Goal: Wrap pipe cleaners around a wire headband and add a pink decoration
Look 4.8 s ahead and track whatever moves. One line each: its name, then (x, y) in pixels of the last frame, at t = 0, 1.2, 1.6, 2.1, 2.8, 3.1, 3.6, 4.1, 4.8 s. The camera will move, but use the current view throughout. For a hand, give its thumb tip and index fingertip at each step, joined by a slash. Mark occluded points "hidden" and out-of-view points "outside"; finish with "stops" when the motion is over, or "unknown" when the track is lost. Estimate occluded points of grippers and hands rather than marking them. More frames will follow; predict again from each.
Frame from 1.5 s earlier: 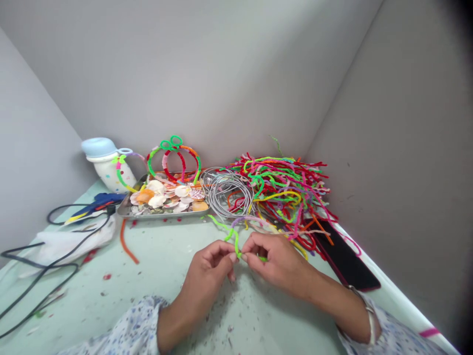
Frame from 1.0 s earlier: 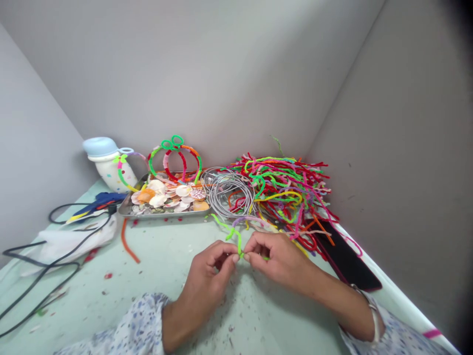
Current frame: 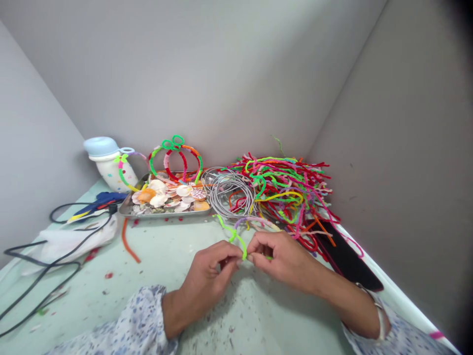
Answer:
lime green pipe cleaner: (238, 238) (237, 240) (235, 242) (237, 244) (229, 234) (226, 235) (220, 232) (222, 233) (215, 227)
left hand: (238, 260)/(244, 266) (232, 246)/(232, 225) (227, 239)/(228, 236) (234, 248)/(234, 229) (236, 254)/(238, 251) (234, 254)/(238, 255) (230, 257)/(237, 262) (234, 258)/(242, 268) (240, 249)/(236, 267)
right hand: (256, 256)/(250, 262) (257, 261)/(249, 267) (256, 261)/(248, 266) (255, 256)/(250, 262) (251, 249)/(244, 249) (248, 253)/(244, 254) (250, 254)/(245, 257) (250, 255)/(244, 258) (244, 255)/(240, 257)

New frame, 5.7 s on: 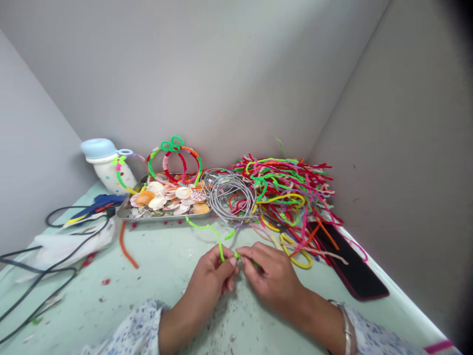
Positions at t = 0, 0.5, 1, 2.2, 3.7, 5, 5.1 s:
left hand: (240, 257)/(236, 263) (241, 258)/(237, 264) (239, 256)/(239, 255) (220, 233)/(218, 240) (236, 259)/(244, 262) (235, 259)/(235, 260) (236, 260)/(236, 267)
right hand: (246, 260)/(236, 256) (246, 260)/(238, 259) (249, 254)/(243, 256) (253, 252)/(247, 251) (251, 262)/(244, 263) (250, 261)/(249, 264) (250, 260)/(248, 262)

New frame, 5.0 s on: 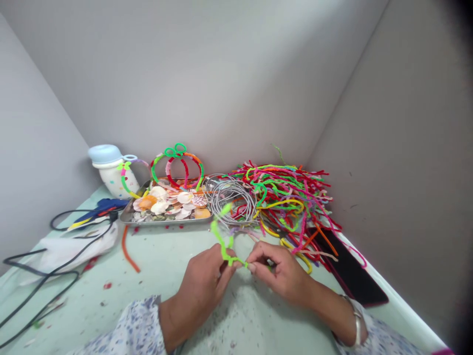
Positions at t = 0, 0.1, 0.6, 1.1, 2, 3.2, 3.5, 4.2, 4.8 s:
lime green pipe cleaner: (217, 231) (214, 227) (232, 249) (246, 304) (251, 313) (254, 312) (256, 313) (253, 313) (251, 314)
left hand: (235, 263)/(235, 265) (237, 264)/(237, 271) (244, 258)/(239, 276) (251, 269)/(240, 274) (238, 269)/(244, 270) (237, 257)/(238, 273) (244, 263)/(241, 273) (245, 267)/(243, 270) (244, 266)/(244, 269)

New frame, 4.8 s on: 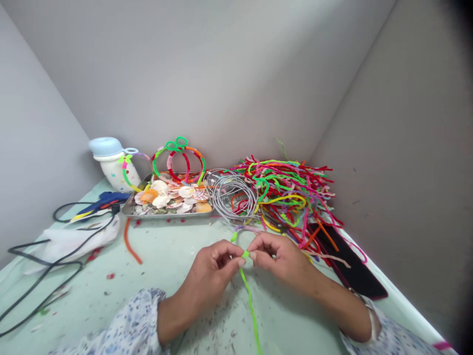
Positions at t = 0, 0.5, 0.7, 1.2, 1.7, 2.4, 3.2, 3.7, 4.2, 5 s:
pastel pipe-cleaner-wrapped wire headband: (253, 233) (254, 234) (254, 236) (251, 243) (250, 242) (249, 244) (243, 256) (256, 232) (263, 219) (259, 221)
lime green pipe cleaner: (251, 306) (244, 306) (237, 306) (231, 304) (248, 267) (249, 245) (259, 259) (259, 228) (250, 230) (262, 294)
left hand: (245, 259)/(245, 262) (240, 260)/(247, 263) (238, 261)/(251, 264) (237, 268)/(252, 268) (243, 266)/(249, 272) (244, 272)/(259, 262) (245, 300)/(263, 296) (237, 267)/(255, 263) (246, 252)/(241, 264) (242, 259)/(243, 263)
right hand: (251, 255)/(251, 259) (255, 259)/(252, 262) (257, 262)/(254, 264) (260, 271)/(260, 274) (256, 266)/(257, 271) (257, 266)/(255, 270) (270, 286)/(262, 291) (260, 250)/(261, 258) (254, 254)/(250, 262) (251, 255)/(247, 257)

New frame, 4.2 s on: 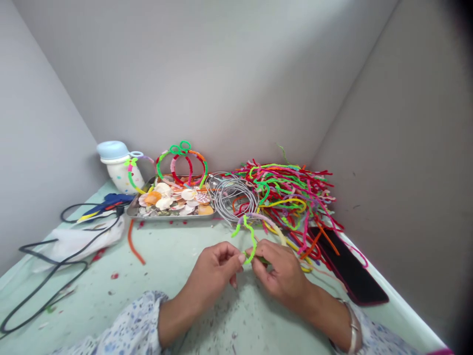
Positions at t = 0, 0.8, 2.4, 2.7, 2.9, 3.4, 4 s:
pastel pipe-cleaner-wrapped wire headband: (265, 222) (261, 223) (262, 236) (262, 237) (256, 235) (260, 231) (262, 232)
lime green pipe cleaner: (251, 233) (262, 290) (227, 266) (229, 264) (238, 262) (234, 262) (232, 277)
scissors with red and yellow handles: (300, 251) (300, 251) (300, 243) (288, 251) (274, 262) (260, 267) (247, 269)
left hand: (247, 254)/(242, 266) (244, 261)/(244, 265) (232, 236)/(226, 237) (232, 236)/(225, 240) (231, 236)/(223, 240) (229, 237)/(220, 240) (227, 244)/(220, 245)
right hand: (256, 256)/(251, 263) (253, 257)/(248, 259) (301, 244)/(292, 237) unknown

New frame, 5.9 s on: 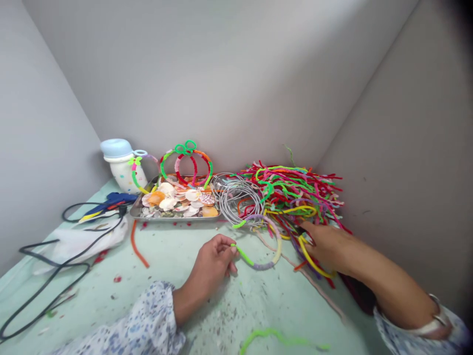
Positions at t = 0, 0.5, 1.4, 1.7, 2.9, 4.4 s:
pastel pipe-cleaner-wrapped wire headband: (275, 242) (266, 238) (263, 240) (263, 240) (237, 202) (244, 208)
left hand: (238, 247)/(236, 247) (245, 252)/(242, 254) (243, 254)/(245, 252) (244, 253)/(244, 255) (230, 231)/(232, 233) (225, 238)/(227, 233)
right hand: (307, 241)/(299, 228) (269, 257)/(263, 246) (253, 269)/(261, 282) (252, 271)/(265, 281) (271, 227)/(267, 221) (264, 240)/(259, 240)

